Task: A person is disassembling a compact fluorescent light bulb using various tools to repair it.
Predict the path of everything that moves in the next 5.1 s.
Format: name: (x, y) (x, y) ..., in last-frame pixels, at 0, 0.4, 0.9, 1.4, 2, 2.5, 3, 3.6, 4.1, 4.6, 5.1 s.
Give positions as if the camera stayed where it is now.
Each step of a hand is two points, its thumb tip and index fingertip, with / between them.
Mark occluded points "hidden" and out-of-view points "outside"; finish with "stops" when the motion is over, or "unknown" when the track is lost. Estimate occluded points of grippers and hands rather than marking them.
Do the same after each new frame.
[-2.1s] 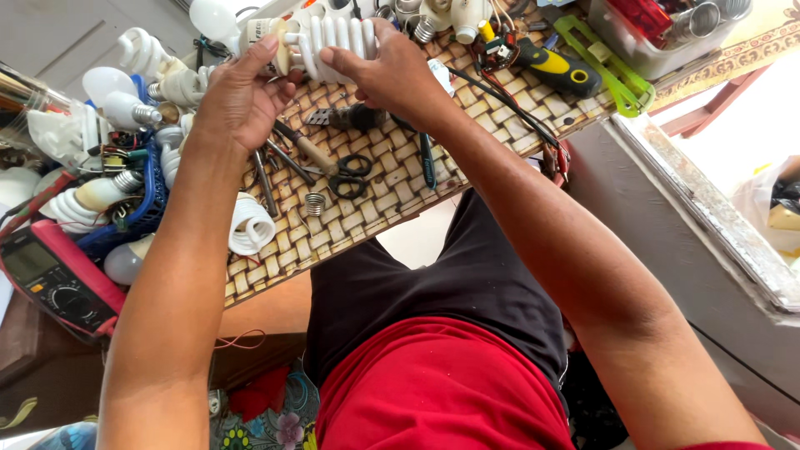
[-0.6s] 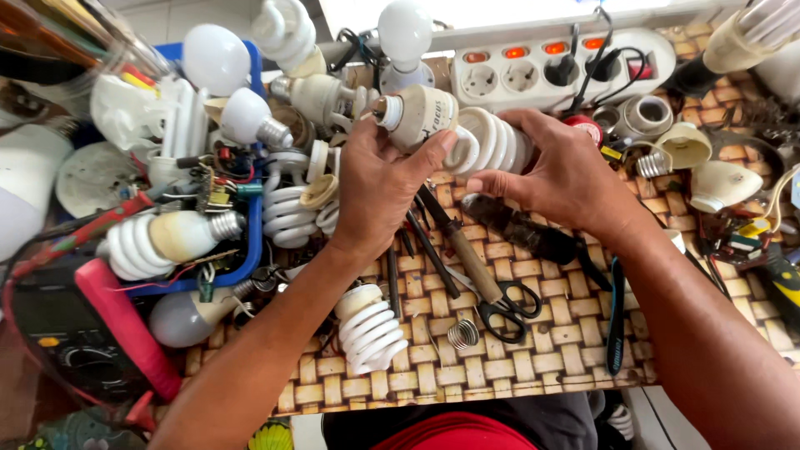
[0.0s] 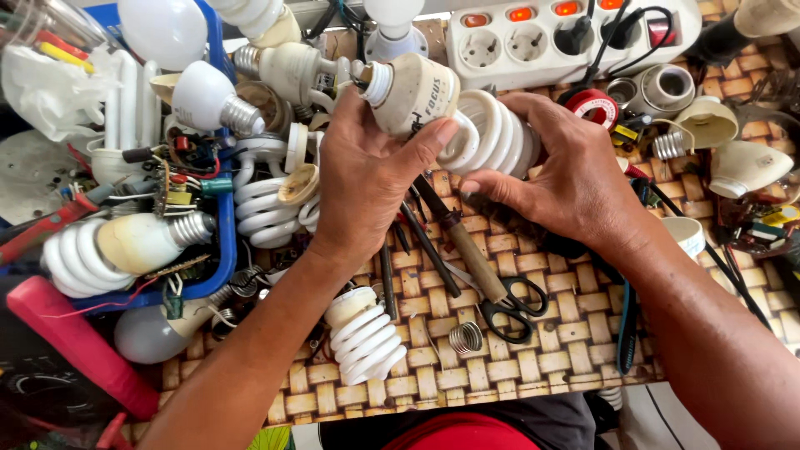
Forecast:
spiral fluorescent bulb with circuit board: (490, 135) (474, 148) (452, 186) (448, 198) (449, 147) (430, 134) (433, 134) (446, 142) (452, 148) (427, 156) (449, 152)
cream plastic bulb base housing: (410, 95) (403, 92) (416, 99) (441, 111) (522, 97) (570, 73) (505, 133) (496, 139) stops
black-handled pliers: (619, 236) (619, 236) (619, 236) (619, 236) (619, 236) (619, 236) (619, 236) (608, 227) (610, 192) (697, 48) (634, 21)
left hand: (449, 129)/(410, 92) (454, 139)/(422, 89) (463, 147)/(437, 93) (488, 171)/(441, 83) (502, 179)/(462, 88) (481, 161)/(426, 78) (482, 162)/(428, 79) (489, 169)/(443, 93) (495, 178)/(457, 95) (464, 148)/(438, 85) (498, 185)/(459, 103)
right hand: (466, 190)/(494, 102) (459, 200)/(481, 119) (480, 175)/(471, 134) (449, 195)/(467, 66) (513, 156)/(518, 67) (554, 138)/(571, 36) (496, 188)/(496, 101) (578, 179)/(617, 193) (581, 146)/(585, 144) (689, 5)/(655, 9) (597, 77)/outside

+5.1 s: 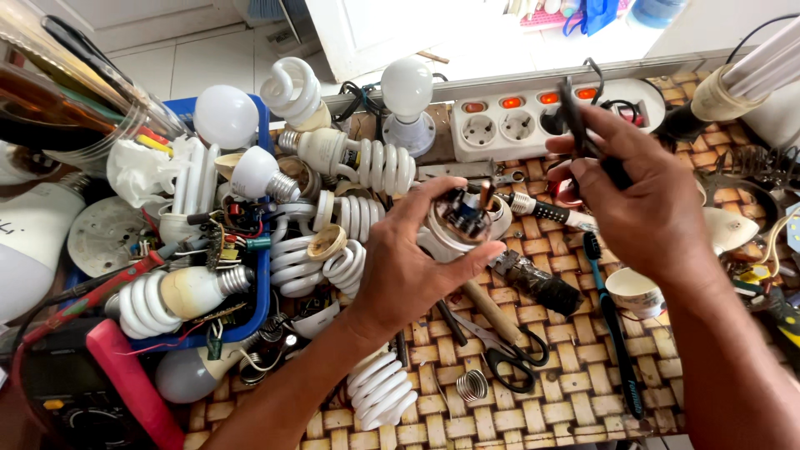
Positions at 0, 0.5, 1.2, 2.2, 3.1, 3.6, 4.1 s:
spiral fluorescent bulb with circuit board: (455, 225) (472, 242) (482, 256) (457, 228) (468, 235) (472, 245) (464, 200)
black-handled pliers: (590, 140) (563, 179) (527, 197) (553, 196) (566, 166) (609, 171) (586, 124)
left hand: (496, 252)/(463, 186) (509, 270)/(475, 199) (523, 299)/(487, 211) (501, 267)/(464, 198) (510, 270)/(476, 199) (506, 257)/(471, 203) (501, 222)/(457, 159)
right hand: (575, 166)/(571, 104) (534, 202)/(532, 190) (515, 227)/(508, 219) (535, 206)/(557, 215) (557, 174)/(566, 191) (603, 180)/(590, 200) (605, 148)/(585, 173)

